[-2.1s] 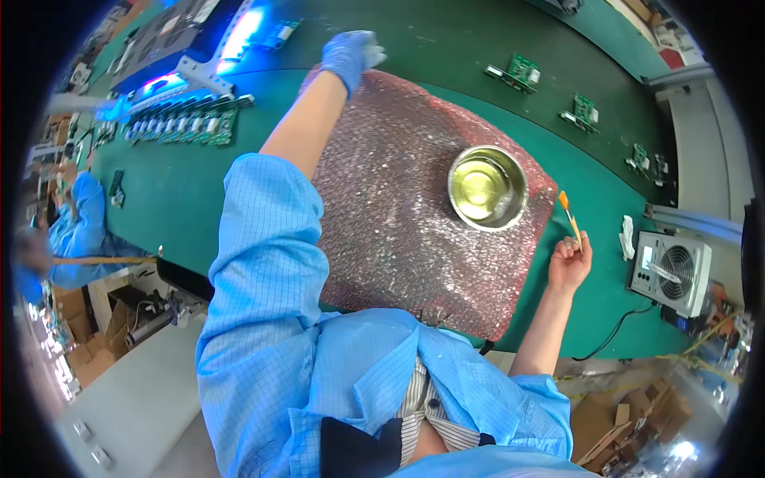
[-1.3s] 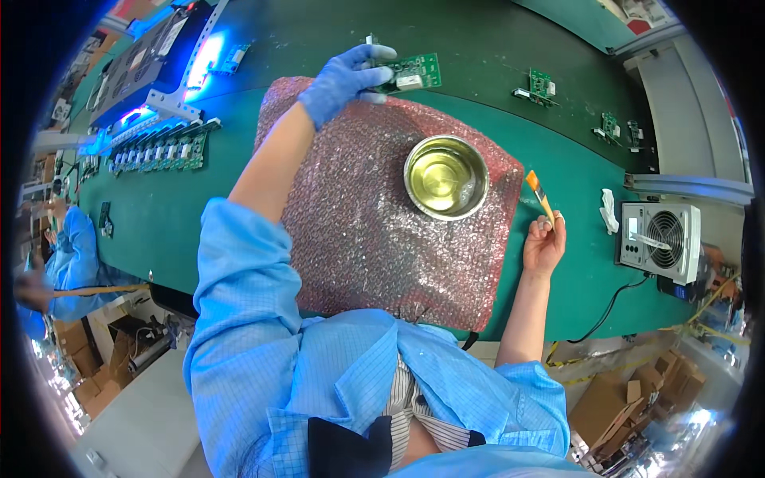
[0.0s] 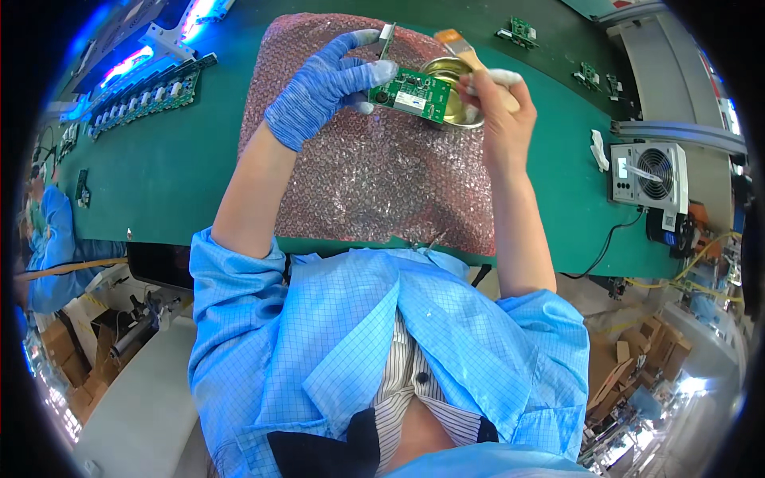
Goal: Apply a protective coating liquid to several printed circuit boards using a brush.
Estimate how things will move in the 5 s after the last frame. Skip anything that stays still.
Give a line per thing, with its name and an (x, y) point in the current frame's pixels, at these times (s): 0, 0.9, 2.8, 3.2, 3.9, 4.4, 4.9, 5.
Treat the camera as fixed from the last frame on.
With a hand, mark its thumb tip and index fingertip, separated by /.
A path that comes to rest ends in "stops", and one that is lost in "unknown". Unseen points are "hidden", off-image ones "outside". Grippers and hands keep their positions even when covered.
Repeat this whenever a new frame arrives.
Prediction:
wooden brush with orange bristles: (475, 66) (465, 70) (481, 97) (469, 108) (450, 129) (475, 126) (464, 129) (467, 123)
green circuit board: (414, 93) (421, 99) (414, 116) (410, 115) (403, 112) (404, 110) (404, 90) (404, 85)
left hand: (390, 72)/(377, 41) (403, 77)/(387, 50) (397, 76)/(406, 72) (399, 79)/(405, 75) (396, 78)/(396, 71) (393, 80)/(394, 72) (383, 70)/(384, 61) (380, 67)/(379, 60)
right hand: (482, 77)/(481, 74) (470, 76)/(468, 74) (516, 101)/(505, 93) (489, 109)/(481, 104) (464, 126)/(458, 120) (493, 121)/(484, 117) stops

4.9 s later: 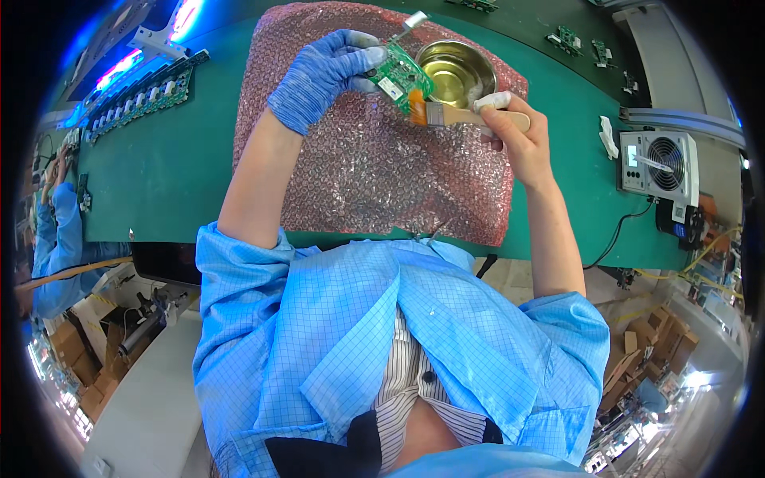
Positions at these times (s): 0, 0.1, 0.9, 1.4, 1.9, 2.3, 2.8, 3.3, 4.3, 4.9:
wooden brush with orange bristles: (466, 116) (469, 110) (498, 83) (523, 96) (512, 104) (498, 103) (526, 103) (533, 110) (451, 79) (452, 91)
green circuit board: (402, 76) (401, 72) (366, 6) (214, 11) (214, 11) (214, 11) (214, 11) (214, 11) (214, 11) hidden
green circuit board: (476, 4) (476, 4) (476, 4) (476, 4) outside outside outside (310, 22) (390, 103) (391, 82)
left hand: (379, 57)/(380, 48) (376, 54)/(375, 46) outside outside outside outside outside (274, 23)/(275, 9) (385, 56)/(392, 58) (380, 52)/(382, 49)
right hand: (494, 108)/(483, 107) (495, 105)/(485, 105) (526, 90)/(517, 87) (558, 110)/(549, 107) (543, 107)/(535, 105) (520, 101)/(514, 103) (545, 98)/(537, 102) (556, 105)/(549, 106) (473, 87)/(466, 76) (470, 96)/(465, 88)

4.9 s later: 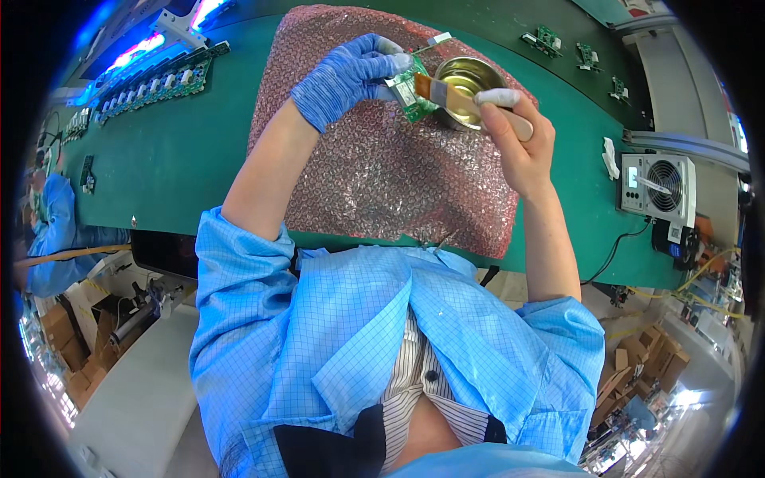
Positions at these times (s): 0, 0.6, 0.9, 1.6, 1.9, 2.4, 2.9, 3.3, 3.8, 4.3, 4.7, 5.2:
wooden brush with orange bristles: (470, 105) (480, 94) (471, 119) (466, 109) (499, 100) (542, 121) (552, 134) (510, 116) (529, 120) (540, 109) (479, 95) (480, 132)
green circuit board: (414, 92) (413, 95) (409, 84) (415, 56) (372, 4) outside outside outside outside outside outside hidden
green circuit board: (544, 41) (544, 41) (544, 41) (544, 41) (544, 41) (544, 41) (535, 20) outside (307, 39) (427, 73) (429, 109) (418, 92)
left hand: (402, 61)/(403, 58) (399, 62)/(398, 59) (390, 60)/(389, 55) (387, 45)/(378, 41) outside outside (519, 36)/(505, 34) outside (279, 42)/(292, 45) (389, 51)/(395, 40) (418, 68)/(424, 68) (407, 59)/(413, 58)
right hand: (487, 111)/(482, 103) (497, 100)/(491, 94) (492, 116)/(484, 109) (485, 102)/(478, 104) (521, 106)/(513, 105) (567, 132)/(560, 129) (578, 150)/(570, 146) (529, 117)/(524, 119) (547, 118)/(541, 121) (565, 113)/(557, 109) (506, 102)/(497, 91) (501, 128)/(493, 124)

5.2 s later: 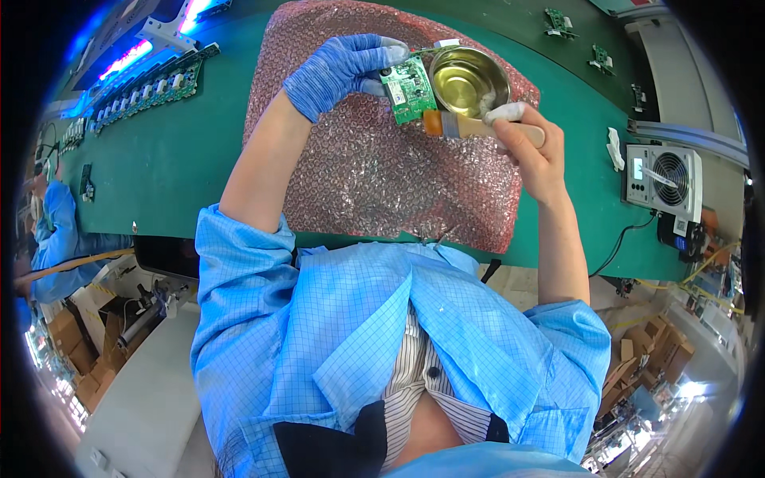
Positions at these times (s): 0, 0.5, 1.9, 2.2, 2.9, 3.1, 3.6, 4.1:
wooden brush with orange bristles: (478, 128) (457, 125) (478, 102) (540, 103) (568, 139) (573, 142) (542, 120) (510, 113)
green circuit board: (409, 91) (406, 94) (409, 46) outside outside stops
green circuit board: (558, 23) (558, 23) (558, 23) (558, 23) (558, 23) (558, 23) outside outside
left hand: (400, 53)/(407, 51) (398, 57)/(404, 52) (382, 24)/(377, 15) outside (539, 20)/(525, 13) (538, 29)/(524, 22) outside outside
right hand: (499, 124)/(491, 119) (470, 124)/(466, 117) (504, 104)/(495, 102) (570, 119)/(562, 114) (593, 159)/(585, 153) (598, 163)/(590, 157) (572, 130)/(561, 127) (531, 110)/(523, 111)

